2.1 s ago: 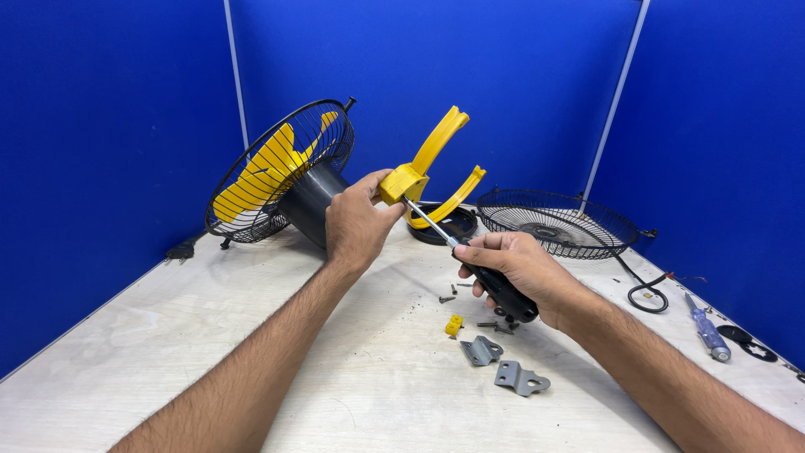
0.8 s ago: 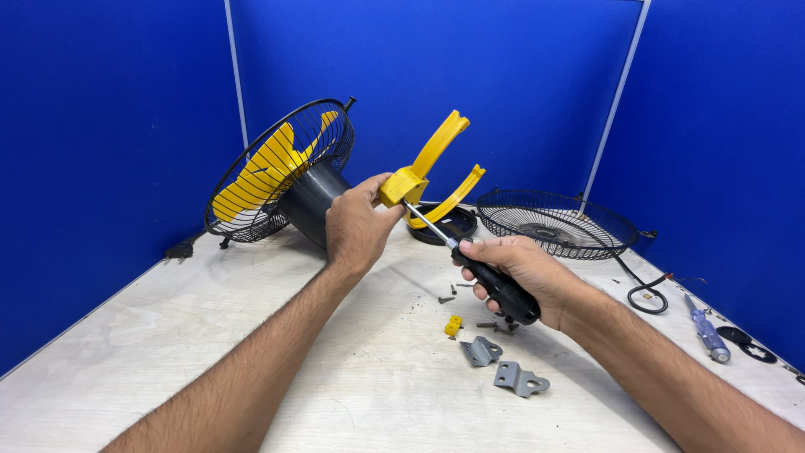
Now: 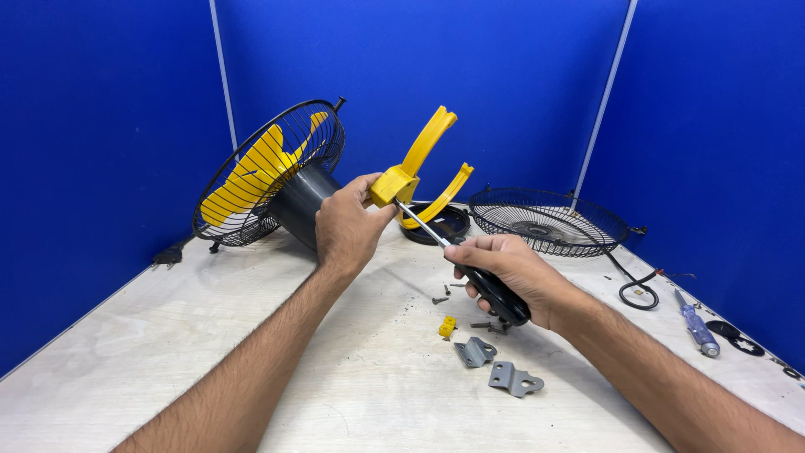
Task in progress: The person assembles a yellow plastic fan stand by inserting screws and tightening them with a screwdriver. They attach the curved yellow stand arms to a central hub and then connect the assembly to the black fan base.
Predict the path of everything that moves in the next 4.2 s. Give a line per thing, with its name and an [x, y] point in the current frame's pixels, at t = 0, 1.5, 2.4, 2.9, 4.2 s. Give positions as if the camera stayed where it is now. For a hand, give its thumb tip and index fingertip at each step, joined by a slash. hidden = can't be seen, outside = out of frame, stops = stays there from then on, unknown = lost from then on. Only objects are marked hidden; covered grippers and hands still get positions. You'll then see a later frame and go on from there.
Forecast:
left hand: [396, 206]/[377, 178] [393, 201]/[374, 182] [390, 201]/[370, 182] [385, 192]/[364, 175] [392, 183]/[375, 162]
right hand: [450, 250]/[459, 267] [448, 240]/[434, 260] [451, 238]/[437, 259] [450, 251]/[454, 244] [453, 279]/[449, 260]

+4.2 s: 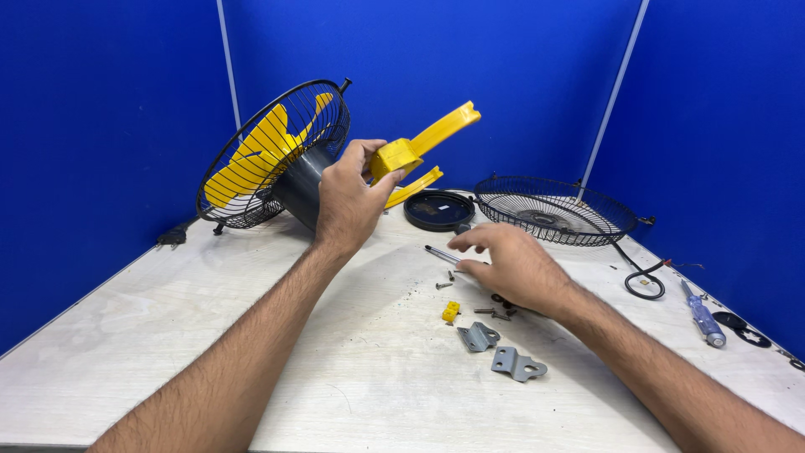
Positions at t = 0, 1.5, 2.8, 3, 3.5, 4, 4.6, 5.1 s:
yellow curved fan stand with hub: [396, 160] [374, 170] [449, 216] [455, 218] [463, 217] [471, 224] [461, 228] [469, 228]
small metal screw: [444, 286] [459, 226] [462, 209] [462, 212] hidden hidden hidden hidden
left hand: [399, 171]/[382, 149] [376, 171]/[356, 159] [451, 216]/[438, 211] [464, 220]/[448, 209] [469, 228]/[452, 203] [467, 219]/[459, 205] [460, 220]/[453, 208] [465, 220]/[463, 217]
right hand: [458, 270]/[454, 251] [469, 215]/[466, 225] [474, 214]/[469, 211] [475, 217]/[468, 216] [477, 220]/[480, 214] [482, 216]/[487, 213] [477, 225]/[477, 216] [480, 226]/[486, 214]

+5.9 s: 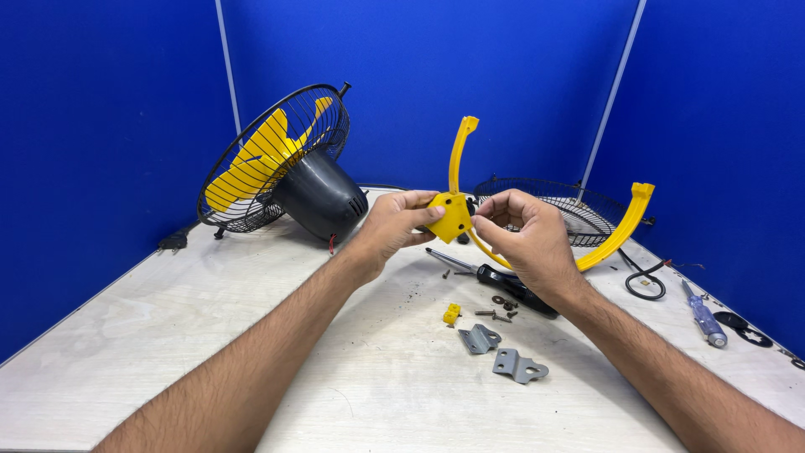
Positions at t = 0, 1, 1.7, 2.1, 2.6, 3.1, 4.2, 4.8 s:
yellow curved fan stand with hub: [449, 216] [409, 181] [436, 190] [461, 200] [460, 206] [460, 205] [466, 210] [449, 211]
small dark screw: [447, 273] hidden [468, 194] [475, 190] [470, 198] hidden hidden hidden
left hand: [440, 209]/[439, 200] [399, 176]/[397, 167] [428, 182]/[424, 172] [460, 199]/[455, 182] [462, 197]/[452, 192] [459, 198]/[450, 190] [466, 210]/[458, 192] [446, 205]/[441, 194]
right hand: [476, 223]/[479, 219] [451, 280]/[453, 278] [485, 194]/[474, 196] [490, 192]/[479, 191] [478, 203]/[469, 203] [475, 208]/[469, 202] [481, 206]/[481, 202] [474, 229]/[464, 198]

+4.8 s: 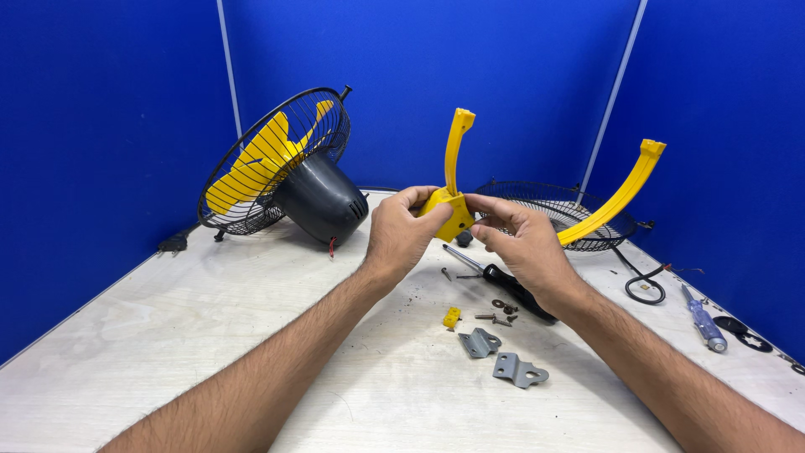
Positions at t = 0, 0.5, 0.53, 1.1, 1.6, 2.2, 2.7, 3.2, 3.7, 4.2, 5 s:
yellow curved fan stand with hub: [449, 214] [397, 181] [393, 180] [379, 180] [385, 184] [389, 189] [392, 190] stops
black-handled screwdriver: [498, 277] [498, 277] [498, 277] [497, 245] [465, 234] [469, 240] [478, 250] [478, 249] [481, 257] [474, 270] [471, 269]
left hand: [446, 207]/[441, 197] [388, 174]/[380, 168] [385, 174]/[377, 168] [378, 177]/[364, 169] [392, 183]/[375, 169] [396, 188]/[377, 173] [401, 198]/[382, 177] [403, 199]/[383, 177] [407, 200]/[389, 181] stops
right hand: [474, 232]/[464, 201] [486, 257]/[494, 253] [486, 261]/[497, 256] [494, 254]/[502, 257] [462, 244]/[466, 246] [464, 248]/[468, 249] [462, 249]/[470, 250] [462, 248]/[472, 245] [461, 250]/[469, 259] [461, 241]/[451, 266] [486, 228]/[484, 211]

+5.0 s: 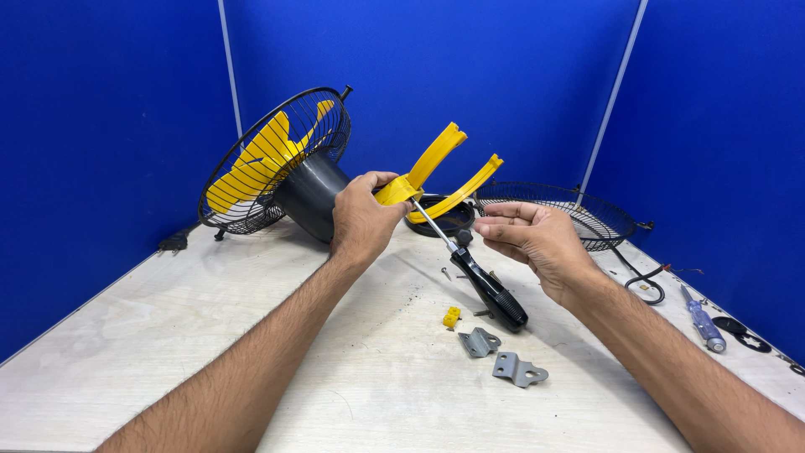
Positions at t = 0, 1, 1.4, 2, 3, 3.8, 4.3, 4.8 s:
black-handled screwdriver: [473, 269] [473, 269] [473, 268] [477, 244] [483, 257] [482, 257] [481, 260] [478, 253]
right hand: [489, 229]/[487, 211] [484, 230]/[479, 229] [455, 270]/[466, 258] [466, 249]/[479, 247] [467, 232]/[461, 251] [466, 234]/[464, 253] [466, 231]/[456, 253] [457, 246]/[464, 253]

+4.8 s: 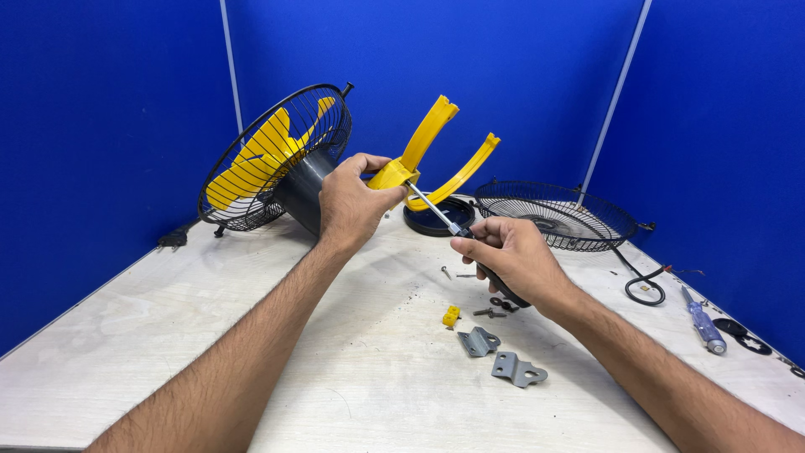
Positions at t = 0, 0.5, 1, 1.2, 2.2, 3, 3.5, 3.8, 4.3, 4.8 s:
yellow curved fan stand with hub: [394, 177] [396, 175] [393, 181] [396, 180] [396, 180] [379, 190] [380, 193] [383, 194] [382, 191] [380, 186]
black-handled screwdriver: [478, 252] [480, 255] [478, 253] [480, 253] [479, 253] [458, 243] [460, 246] [469, 258] [464, 265] [467, 238]
left hand: [406, 191]/[388, 169] [407, 187]/[389, 166] [404, 192]/[387, 171] [404, 191]/[388, 171] [404, 192]/[386, 172] [396, 203]/[361, 177] [404, 202]/[383, 191] [406, 204]/[385, 192] [408, 199]/[384, 182] [404, 193]/[383, 178]
right hand: [456, 244]/[464, 252] [453, 244]/[459, 252] [457, 243]/[462, 257] [468, 225]/[452, 248] [455, 247]/[460, 249] [454, 254]/[454, 236] [452, 259]/[454, 245] [460, 238]/[441, 255] [446, 250]/[448, 274] [460, 249]/[466, 242]

